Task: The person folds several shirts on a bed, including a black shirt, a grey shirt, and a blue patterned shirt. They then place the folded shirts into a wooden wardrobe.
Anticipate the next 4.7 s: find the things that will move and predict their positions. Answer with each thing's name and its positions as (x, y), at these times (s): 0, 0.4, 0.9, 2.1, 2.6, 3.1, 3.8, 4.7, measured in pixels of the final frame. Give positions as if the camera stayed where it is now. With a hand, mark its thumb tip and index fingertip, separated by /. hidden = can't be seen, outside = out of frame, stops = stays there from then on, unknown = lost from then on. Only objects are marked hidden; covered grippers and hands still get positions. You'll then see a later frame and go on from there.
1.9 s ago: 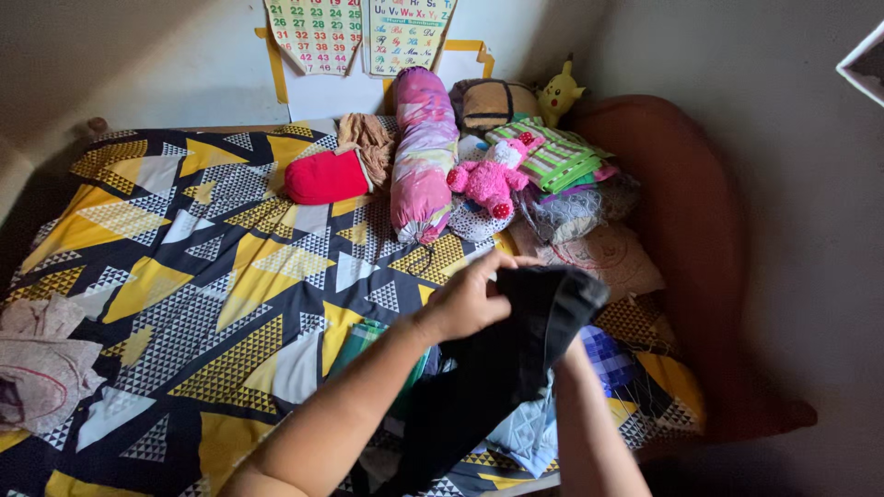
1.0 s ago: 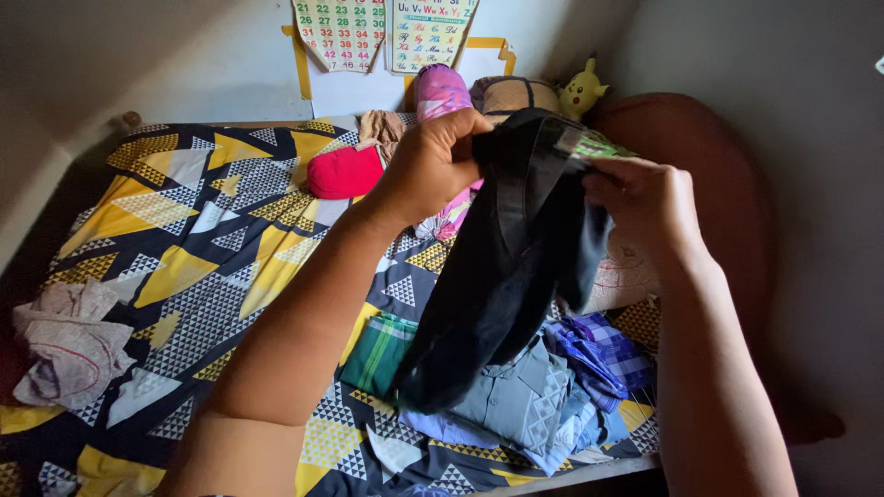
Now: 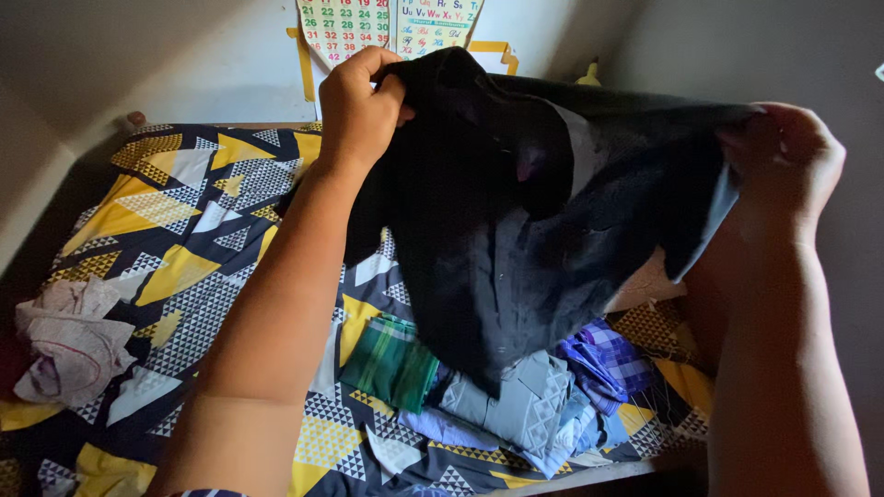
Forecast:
black shirt: (525, 207) (531, 194) (548, 208) (464, 293) (467, 303) (537, 264) (510, 356) (509, 327)
left hand: (398, 74)/(409, 64) (401, 58)/(403, 47) (386, 88)/(397, 78) (462, 193)/(489, 193) (425, 183)/(446, 183) (546, 228)/(552, 248) (517, 317)/(513, 321) (495, 241)/(478, 270)
right hand: (733, 132)/(750, 114) (771, 118)/(776, 107) (815, 132)/(808, 125) (509, 319)/(504, 317) (547, 298)/(530, 301) (560, 316)/(538, 275) (596, 300)/(575, 279) (574, 293)/(555, 284)

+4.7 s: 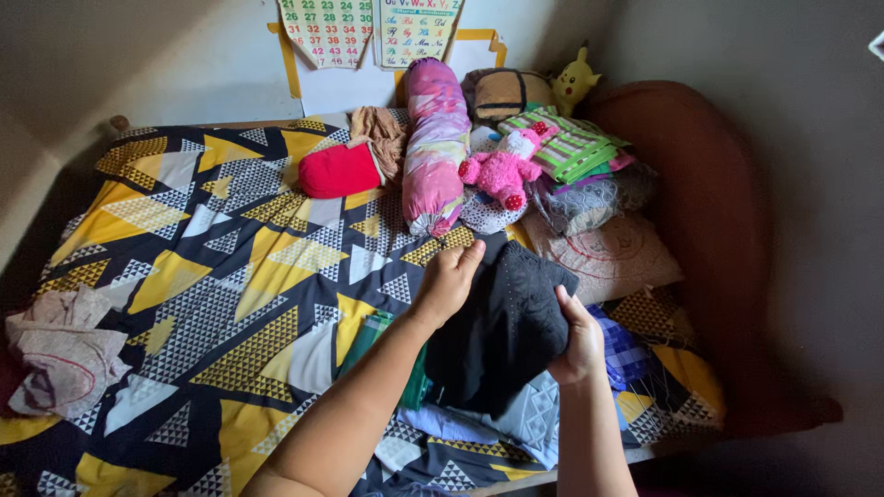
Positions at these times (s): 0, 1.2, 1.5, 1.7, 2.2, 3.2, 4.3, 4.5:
black shirt: (500, 329) (487, 275) (460, 289) (478, 296) (522, 268) (468, 279) (473, 312) (475, 312)
left hand: (479, 244)/(465, 274) (431, 189)/(474, 191) (371, 172)/(405, 166) (372, 178)/(405, 181) (368, 188)/(383, 175) (459, 178)/(483, 188) (452, 201)/(476, 202) (466, 205)/(489, 209)
right hand: (563, 290)/(543, 281) (527, 326)/(531, 296) (570, 298)/(554, 298) (601, 275)/(581, 274) (721, 232)/(707, 233) (518, 306)/(517, 288) (564, 308)/(569, 285) (572, 299)/(554, 295)

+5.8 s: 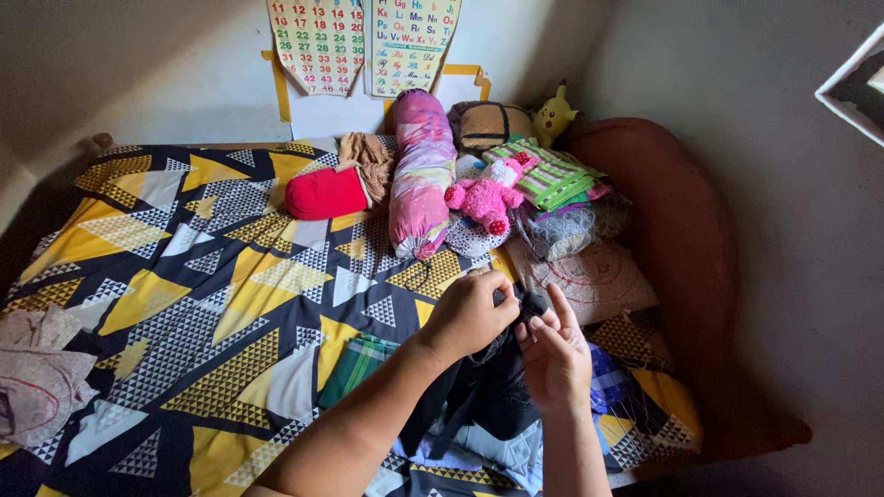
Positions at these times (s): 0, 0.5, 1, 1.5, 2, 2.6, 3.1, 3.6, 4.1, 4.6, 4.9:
black shirt: (483, 380) (487, 380) (481, 391) (485, 388) (492, 379) (495, 394) (499, 382) (498, 387) (494, 383) (503, 369) (509, 374)
left hand: (513, 297)/(504, 296) (516, 307)/(510, 303) (524, 312)/(514, 310) (524, 303)/(515, 300) (532, 297)/(528, 290) (544, 304)/(530, 300) (540, 291)/(534, 291) (541, 297)/(535, 296) (548, 320)/(550, 318) (489, 314)/(495, 272) (539, 329)/(548, 297)
right hand: (540, 321)/(550, 284) (539, 331)/(560, 292) (536, 327)/(562, 292) (539, 327)/(569, 291) (543, 315)/(580, 271) (537, 313)/(568, 274) (542, 312)/(552, 303) (558, 315)/(554, 316) (526, 353)/(521, 343) (597, 313)/(594, 299) (567, 312)/(570, 296)

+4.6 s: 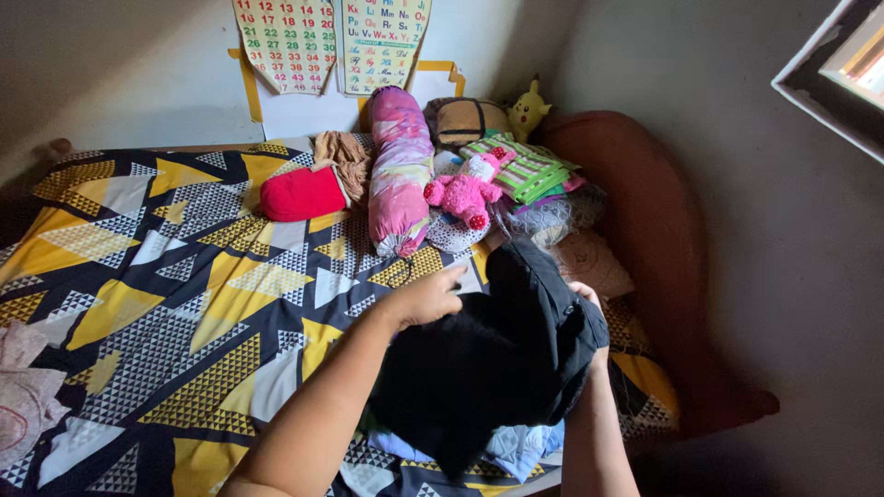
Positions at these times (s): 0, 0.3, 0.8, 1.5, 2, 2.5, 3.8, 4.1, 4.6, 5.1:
black shirt: (483, 359) (489, 362) (484, 345) (421, 333) (495, 314) (606, 255) (491, 358) (474, 368) (470, 374) (468, 363)
left hand: (467, 306)/(472, 264) (516, 317)/(524, 285) (481, 286)/(498, 293) (412, 294)/(427, 294) (473, 247)/(491, 240) (532, 154)/(533, 145) (380, 345)/(376, 337) (407, 432)/(387, 427) (402, 456)/(372, 461) (377, 415)/(379, 422)
right hand: (572, 300)/(569, 286) (542, 299)/(545, 283) (561, 301)/(571, 257) (477, 309)/(481, 277) (567, 277)/(561, 266) (761, 240)/(756, 239) (446, 438)/(437, 426) (513, 396)/(511, 395) (546, 412)/(551, 428) (578, 372)/(579, 376)

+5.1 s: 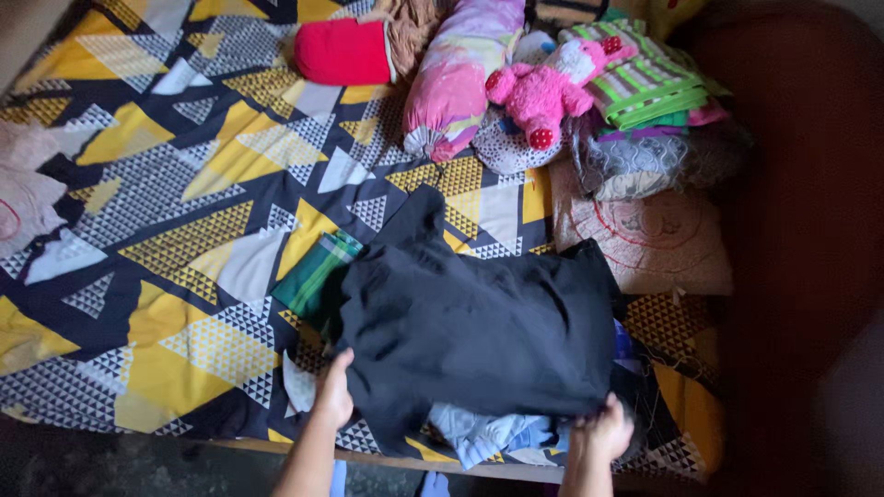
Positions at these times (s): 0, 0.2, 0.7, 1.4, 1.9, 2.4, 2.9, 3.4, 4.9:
black shirt: (472, 331) (471, 310) (459, 310) (468, 285) (491, 291) (454, 327) (451, 304) (452, 290) (468, 296)
left hand: (350, 351)/(358, 354) (337, 317)/(334, 320) (350, 337)/(353, 352) (342, 266)/(360, 264) (314, 329)/(324, 297) (308, 391)/(296, 391) (312, 319)/(325, 323) (328, 337)/(315, 324) (390, 336)/(375, 321)
right hand: (606, 396)/(606, 399) (555, 346)/(567, 337) (545, 326)/(547, 320) (644, 303)/(624, 305) (740, 362)/(724, 361) (619, 423)/(611, 418) (612, 333)/(604, 327) (417, 334)/(417, 322) (583, 381)/(593, 379)

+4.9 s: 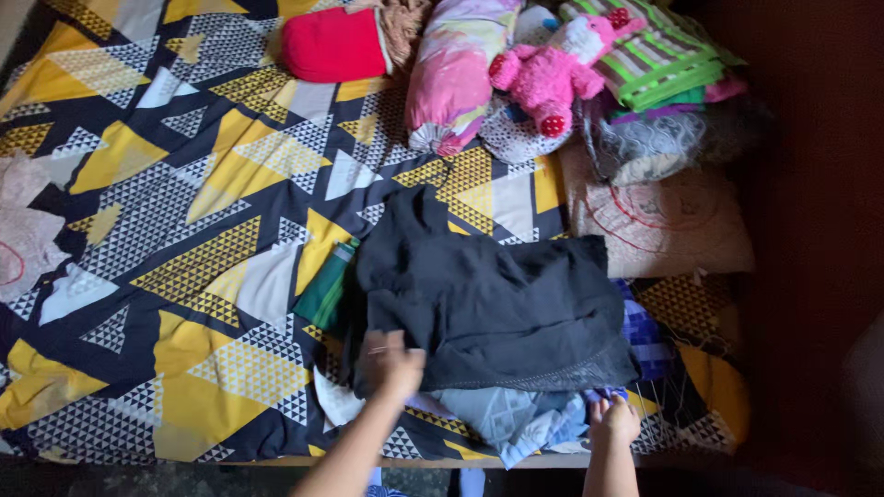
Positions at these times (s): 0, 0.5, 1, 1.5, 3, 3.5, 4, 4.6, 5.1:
black shirt: (490, 306) (489, 311) (489, 315) (474, 300) (480, 290) (479, 287) (489, 282) (470, 315) (483, 315)
left hand: (413, 354)/(397, 339) (545, 384)/(519, 338) (515, 358)/(503, 331) (364, 352)/(351, 340) (394, 238)/(378, 230) (396, 232)/(375, 228) (372, 210)/(372, 209) (356, 338)/(352, 338) (356, 346)/(349, 350)
right hand: (615, 389)/(624, 386) (632, 381)/(632, 378) (642, 354)/(646, 349) (518, 317)/(519, 313) (574, 240)/(576, 228) (580, 248)/(582, 241) (623, 248)/(625, 245) (561, 302)/(565, 291) (438, 319)/(436, 294)

